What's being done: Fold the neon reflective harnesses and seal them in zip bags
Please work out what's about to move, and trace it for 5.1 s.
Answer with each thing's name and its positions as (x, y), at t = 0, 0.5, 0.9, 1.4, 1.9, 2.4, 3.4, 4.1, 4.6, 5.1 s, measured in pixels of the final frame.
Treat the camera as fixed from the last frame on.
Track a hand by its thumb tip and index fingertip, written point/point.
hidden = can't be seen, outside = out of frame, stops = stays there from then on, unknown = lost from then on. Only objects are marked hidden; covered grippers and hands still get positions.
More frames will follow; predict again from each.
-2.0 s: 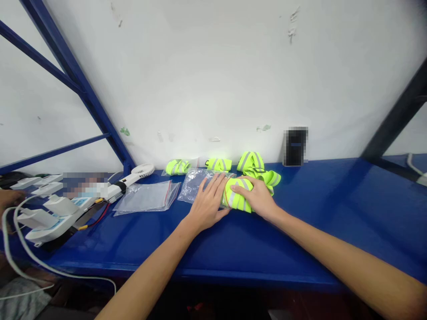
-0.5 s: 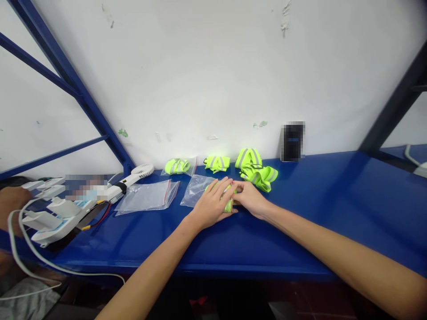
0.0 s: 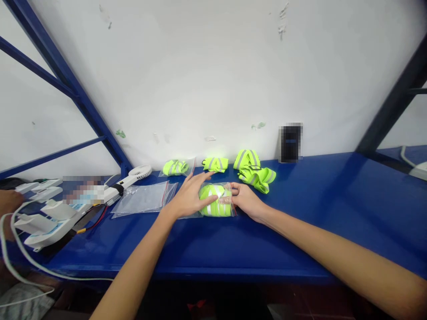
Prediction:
neon reflective harness: (216, 200) (211, 194) (210, 193) (209, 211) (212, 213) (209, 227) (210, 231) (211, 227) (203, 215) (181, 181)
clear zip bag: (210, 200) (207, 196) (209, 192) (209, 206) (214, 211) (216, 222) (218, 227) (217, 222) (204, 211) (188, 176)
left hand: (217, 196)/(215, 174) (214, 186)/(214, 188) (213, 185)/(215, 185) (217, 187)/(216, 195) (218, 181)/(219, 191) (222, 189)/(221, 197) (227, 197)/(229, 200) (221, 191)/(222, 192) (206, 181)/(205, 184) (206, 187)/(203, 184)
right hand: (220, 202)/(221, 190) (228, 184)/(222, 179) (224, 194)/(218, 184) (230, 181)/(229, 188) (231, 199)/(225, 191) (229, 203)/(232, 206) (231, 200)/(229, 205) (231, 200)/(234, 204) (226, 198)/(236, 208) (216, 159)/(213, 163)

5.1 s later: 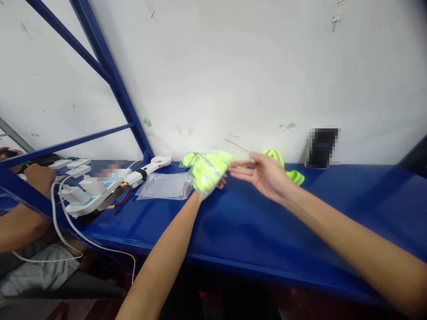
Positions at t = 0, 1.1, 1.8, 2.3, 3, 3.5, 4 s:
neon reflective harness: (210, 172) (209, 160) (225, 160) (221, 160) stops
clear zip bag: (218, 167) (212, 163) (227, 160) stops
neon reflective harness: hidden (235, 182) (237, 199) (238, 198) (242, 201) (242, 203) (232, 208)
left hand: (225, 182)/(222, 179) (210, 170)/(211, 155) (222, 165)/(220, 157) (225, 169)/(230, 168) (235, 183)/(237, 177) (223, 168)/(235, 167) (225, 170)/(225, 164)
right hand: (249, 154)/(247, 157) (235, 193)/(232, 176) (244, 212)/(232, 192) (245, 202)/(238, 185) (253, 201)/(245, 176) (253, 177)/(255, 165) (247, 168)/(235, 185)

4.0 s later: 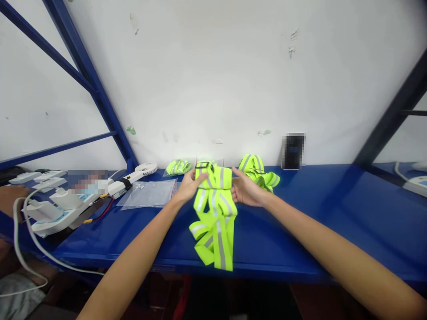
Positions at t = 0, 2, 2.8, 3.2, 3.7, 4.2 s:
neon reflective harness: (216, 210) (216, 230) (217, 231) (222, 229) (223, 230) (225, 232)
left hand: (209, 174)/(209, 169) (196, 173)/(199, 184) (210, 182)/(217, 172) (224, 192)/(225, 186) (215, 181)/(216, 183) (216, 182)/(219, 179)
right hand: (227, 172)/(218, 188) (224, 217)/(224, 215) (232, 180)/(226, 175) (236, 172)/(230, 170) (231, 189)/(227, 171) (229, 184)/(227, 175)

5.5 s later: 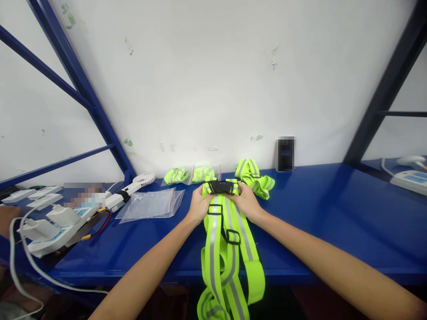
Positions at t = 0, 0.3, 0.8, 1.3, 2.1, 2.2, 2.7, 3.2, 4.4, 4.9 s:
left hand: (218, 191)/(216, 188) (221, 195)/(218, 189) (224, 198)/(220, 189) (217, 191)/(213, 187) (217, 195)/(211, 186) (218, 196)/(213, 186) (218, 195)/(218, 188) (218, 192)/(219, 186) (218, 194)/(219, 189) (223, 196)/(223, 190)
right hand: (224, 192)/(224, 184) (229, 192)/(227, 184) (229, 193)/(228, 181) (221, 195)/(221, 183) (224, 198)/(221, 179) (224, 197)/(221, 181) (225, 193)/(230, 195) (224, 191)/(237, 202) (223, 207)/(221, 192) (224, 194)/(232, 196)

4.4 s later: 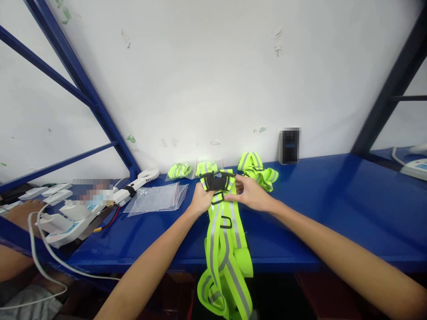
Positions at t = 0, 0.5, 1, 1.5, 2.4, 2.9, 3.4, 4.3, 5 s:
left hand: (220, 187)/(221, 183) (226, 189)/(225, 183) (222, 186)/(224, 182) (225, 188)/(225, 188) (220, 188)/(220, 192) (223, 186)/(225, 185) (221, 183)/(224, 179) (219, 186)/(214, 178) (214, 184)/(216, 177)
right hand: (226, 199)/(224, 185) (226, 187)/(235, 189) (229, 180)/(226, 181) (229, 180)/(242, 185) (229, 183)/(230, 175) (231, 182)/(231, 179) (234, 188)/(230, 179) (230, 185)/(225, 180) (232, 186)/(227, 177)

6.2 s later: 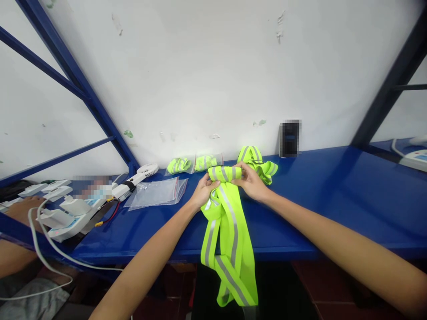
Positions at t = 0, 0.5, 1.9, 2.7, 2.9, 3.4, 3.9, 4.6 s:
neon reflective harness: (228, 222) (229, 223) (232, 216) (231, 216) (234, 216) (233, 216) (230, 214) (227, 205)
left hand: (222, 181)/(219, 173) (216, 176)/(224, 174) (224, 183)/(227, 178) (222, 187)/(227, 185) (224, 187)/(229, 181) (230, 191)/(231, 182) (226, 185)/(230, 181) (222, 181)/(226, 185)
right hand: (232, 181)/(233, 173) (233, 180)/(223, 171) (232, 172)/(234, 164) (230, 176)/(231, 166) (230, 177)/(231, 166) (230, 176)/(232, 167) (231, 177)/(231, 160) (232, 176)/(230, 164)

